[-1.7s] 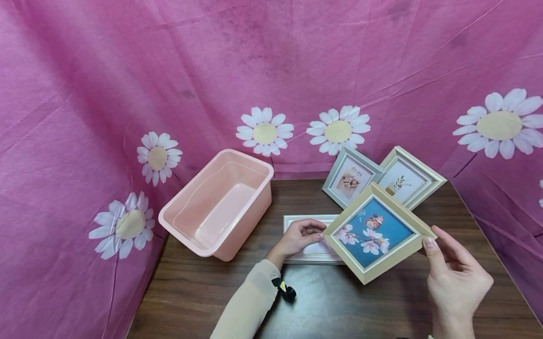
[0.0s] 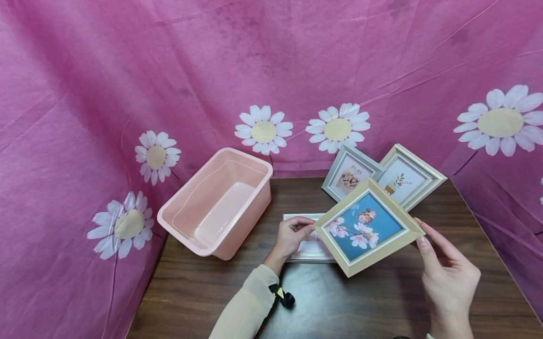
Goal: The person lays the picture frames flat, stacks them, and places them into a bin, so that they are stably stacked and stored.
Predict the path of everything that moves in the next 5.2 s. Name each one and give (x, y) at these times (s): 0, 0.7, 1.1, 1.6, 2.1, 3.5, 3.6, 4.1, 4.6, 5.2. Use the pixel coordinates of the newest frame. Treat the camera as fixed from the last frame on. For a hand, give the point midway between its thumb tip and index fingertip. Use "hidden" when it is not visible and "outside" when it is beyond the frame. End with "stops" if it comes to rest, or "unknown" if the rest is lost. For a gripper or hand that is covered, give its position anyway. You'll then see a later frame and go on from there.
tan picture frame with blue blossom picture: (367, 227) (362, 227) (358, 225) (348, 223) (342, 225) (319, 231) (318, 230) (317, 233) stops
left hand: (321, 227) (317, 225) (313, 223) (305, 218) (299, 217) (287, 218) stops
right hand: (432, 232) (427, 233) (421, 234) (410, 236) (401, 240) (369, 251) (367, 253) (364, 257) (361, 259) (360, 260)

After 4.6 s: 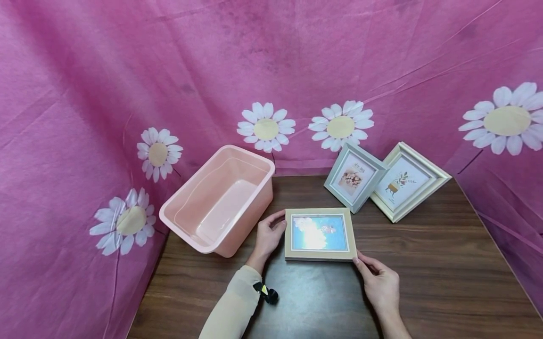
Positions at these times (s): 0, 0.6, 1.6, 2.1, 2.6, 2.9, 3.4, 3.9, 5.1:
left hand: (291, 218) (292, 218) (290, 217) (289, 214) (294, 209) (297, 208) (302, 206) (308, 205) (313, 204)
right hand: (363, 258) (362, 259) (366, 254) (373, 243) (383, 228) (387, 219) (391, 207) (395, 194) (383, 186)

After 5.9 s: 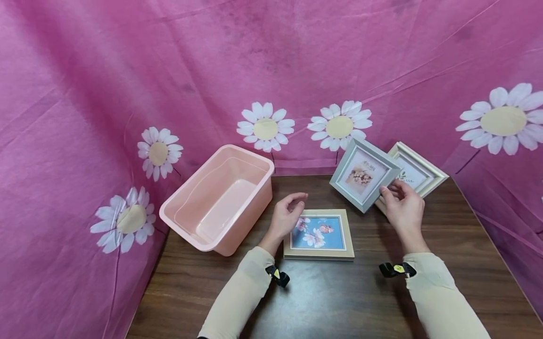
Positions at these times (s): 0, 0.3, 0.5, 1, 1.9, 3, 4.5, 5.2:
gray-green picture frame with pink flower picture: (363, 174) (365, 174) (364, 175) (360, 179) (348, 189) (340, 193) (345, 189) (342, 193)
left hand: (312, 200) (313, 198) (314, 196) (316, 190) (315, 187) (310, 191) (310, 210) (305, 212)
right hand: (394, 185) (397, 183) (398, 183) (396, 186) (386, 192) (378, 193) (384, 192) (392, 184)

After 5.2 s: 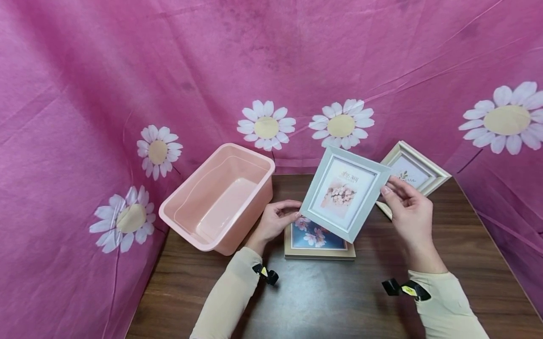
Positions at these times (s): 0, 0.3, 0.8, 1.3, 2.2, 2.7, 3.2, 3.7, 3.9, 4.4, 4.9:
gray-green picture frame with pink flower picture: (344, 193) (343, 196) (340, 196) (337, 197) (333, 200) (331, 203) (330, 206) (329, 209) (329, 211) (328, 214) (326, 219)
left hand: (306, 212) (302, 213) (298, 209) (293, 205) (291, 199) (291, 198) (291, 197) (292, 197) stops
right hand: (395, 184) (400, 180) (398, 185) (395, 189) (392, 206) (388, 216) (385, 226) (382, 230) (381, 233) (380, 239) (376, 244)

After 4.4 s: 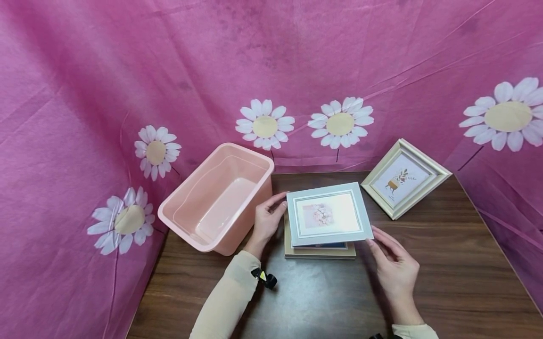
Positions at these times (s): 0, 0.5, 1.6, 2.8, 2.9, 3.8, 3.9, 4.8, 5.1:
gray-green picture frame with pink flower picture: (327, 214) (325, 218) (321, 224) stops
right hand: (380, 238) (376, 243) (367, 247) (363, 249) (363, 249) (364, 249) (364, 249) (383, 237) (390, 231)

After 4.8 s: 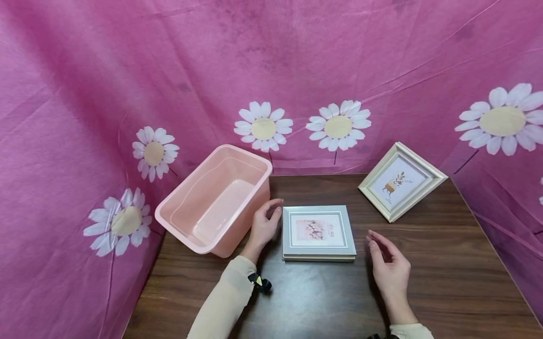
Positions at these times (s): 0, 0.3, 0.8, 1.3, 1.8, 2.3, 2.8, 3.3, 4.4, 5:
left hand: (287, 206) (291, 203) (300, 200) (307, 197) (316, 194) (325, 194) (333, 197) (342, 197) (342, 196) (343, 193)
right hand: (380, 239) (387, 233) (392, 223) (399, 215) (410, 208) (423, 206) (436, 202) (440, 196) (434, 192) (441, 192)

